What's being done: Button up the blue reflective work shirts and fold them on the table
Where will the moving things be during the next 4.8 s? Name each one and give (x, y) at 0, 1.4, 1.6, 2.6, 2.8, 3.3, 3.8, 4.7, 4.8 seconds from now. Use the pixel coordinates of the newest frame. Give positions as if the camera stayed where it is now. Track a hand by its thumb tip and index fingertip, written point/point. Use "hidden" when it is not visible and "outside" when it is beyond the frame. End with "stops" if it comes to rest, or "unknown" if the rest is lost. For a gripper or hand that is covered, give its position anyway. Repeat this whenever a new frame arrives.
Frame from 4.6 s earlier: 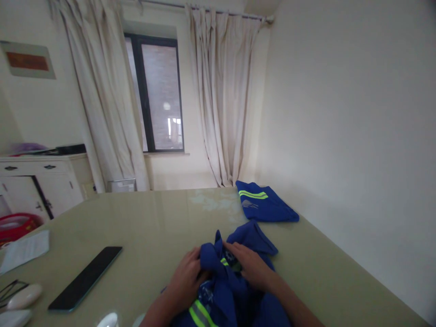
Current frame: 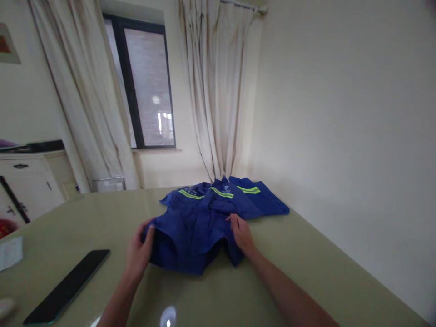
blue short-sleeved work shirt with reflective stripes: (201, 220) (200, 226) (201, 228) stops
left hand: (156, 224)/(157, 218) (195, 269)/(203, 259) (172, 231)/(173, 227) (205, 261)/(211, 258) (208, 260)/(213, 257) (210, 256)/(211, 256) (211, 256)/(211, 256) (208, 260)/(211, 257) (208, 259)/(211, 257)
right hand: (231, 217)/(225, 222) (225, 229)/(221, 231) (227, 228)/(224, 229) (214, 251)/(214, 250) (215, 249)/(214, 252) (216, 251)/(216, 247) (214, 254)/(216, 245) (213, 255)/(211, 253) (214, 255)/(210, 253)

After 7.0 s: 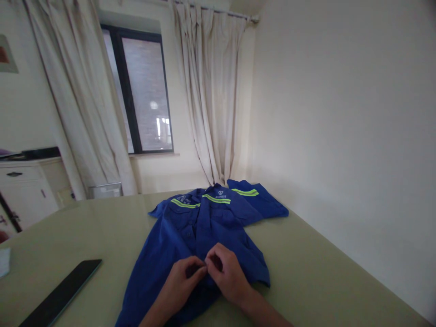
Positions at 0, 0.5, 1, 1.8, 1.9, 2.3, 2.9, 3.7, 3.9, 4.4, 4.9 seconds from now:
left hand: (207, 267)/(206, 274) (203, 258)/(204, 263) (206, 257)/(205, 267) (208, 260)/(206, 262) (208, 261)/(205, 264) (206, 263)/(208, 265) (201, 271)/(210, 267) (199, 271)/(207, 271) (200, 273)/(206, 271) (198, 276)/(205, 269) (200, 276)/(206, 269)
right hand: (208, 261)/(207, 265) (203, 268)/(206, 260) (208, 268)/(206, 265) (206, 270)/(208, 270) (205, 273)/(207, 271) (206, 271)/(206, 268) (209, 269)/(207, 271) (202, 272)/(206, 273) (204, 273)/(205, 272) stops

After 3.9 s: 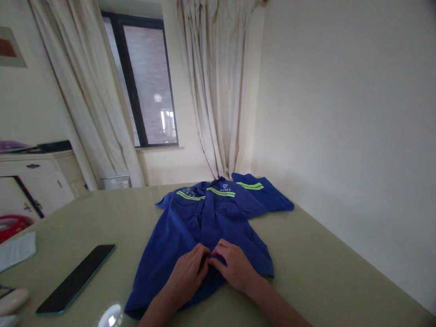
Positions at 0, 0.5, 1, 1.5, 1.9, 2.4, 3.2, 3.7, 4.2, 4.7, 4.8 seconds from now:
left hand: (206, 260)/(211, 259) (204, 263)/(210, 257) (205, 263)/(211, 256) (205, 262)/(211, 261) (195, 247)/(200, 242) (196, 255)/(203, 257) (204, 253)/(207, 254) (205, 254)/(209, 256) (205, 251)/(208, 253) stops
right hand: (209, 260)/(211, 259) (209, 262)/(209, 259) (210, 263)/(211, 261) (211, 260)/(212, 260) (210, 254)/(214, 262) (201, 268)/(203, 259) (214, 264)/(208, 243) (216, 254)/(209, 245) (216, 248)/(211, 248) stops

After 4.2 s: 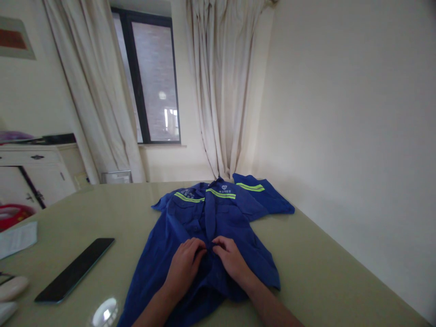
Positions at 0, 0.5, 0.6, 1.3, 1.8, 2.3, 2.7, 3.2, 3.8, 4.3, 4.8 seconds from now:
blue short-sleeved work shirt with reflective stripes: (205, 233) (205, 233) (205, 233) (205, 234) (206, 233) (206, 233) (206, 234) (206, 236) (205, 248) (209, 248) (209, 249)
left hand: (204, 250)/(206, 251) (203, 249)/(205, 252) (203, 249)/(205, 251) (201, 251)/(206, 253) (209, 250)/(209, 249) (205, 252)/(209, 249) (207, 250)/(209, 260) (198, 245)/(201, 234) (199, 253)/(201, 254) (204, 238)/(208, 238) (204, 241)/(207, 234)
right hand: (214, 247)/(210, 247) (213, 247)/(209, 246) (213, 246)/(209, 246) (210, 251)/(207, 252) (213, 253)/(210, 254) (210, 247)/(210, 250) (212, 248)/(202, 246) (210, 253)/(202, 253) (209, 249)/(214, 245) (216, 236)/(211, 234) (213, 235)/(209, 235)

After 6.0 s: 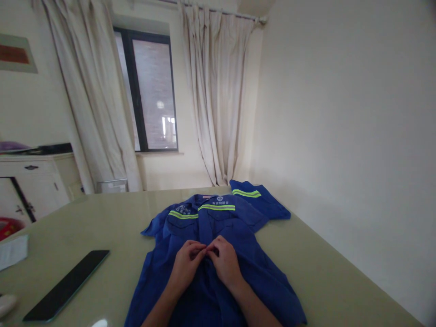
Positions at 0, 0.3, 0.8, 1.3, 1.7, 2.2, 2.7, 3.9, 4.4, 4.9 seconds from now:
blue short-sleeved work shirt with reflective stripes: (206, 258) (207, 260) (203, 257) (201, 272) (206, 265) stops
left hand: (204, 248)/(207, 248) (203, 254)/(209, 250) (190, 243)/(195, 234) (194, 265)/(198, 257) (198, 246)/(200, 239) (198, 250)/(205, 246) (195, 251)/(206, 245) (202, 244)/(206, 240) stops
right hand: (210, 250)/(206, 252) (207, 249)/(207, 251) (209, 248)/(203, 247) (204, 255)/(207, 253) (212, 246)/(210, 247) (207, 242)/(202, 240) (202, 250)/(201, 241) (209, 239)/(203, 243) (211, 244)/(206, 242) (209, 246)/(206, 244)

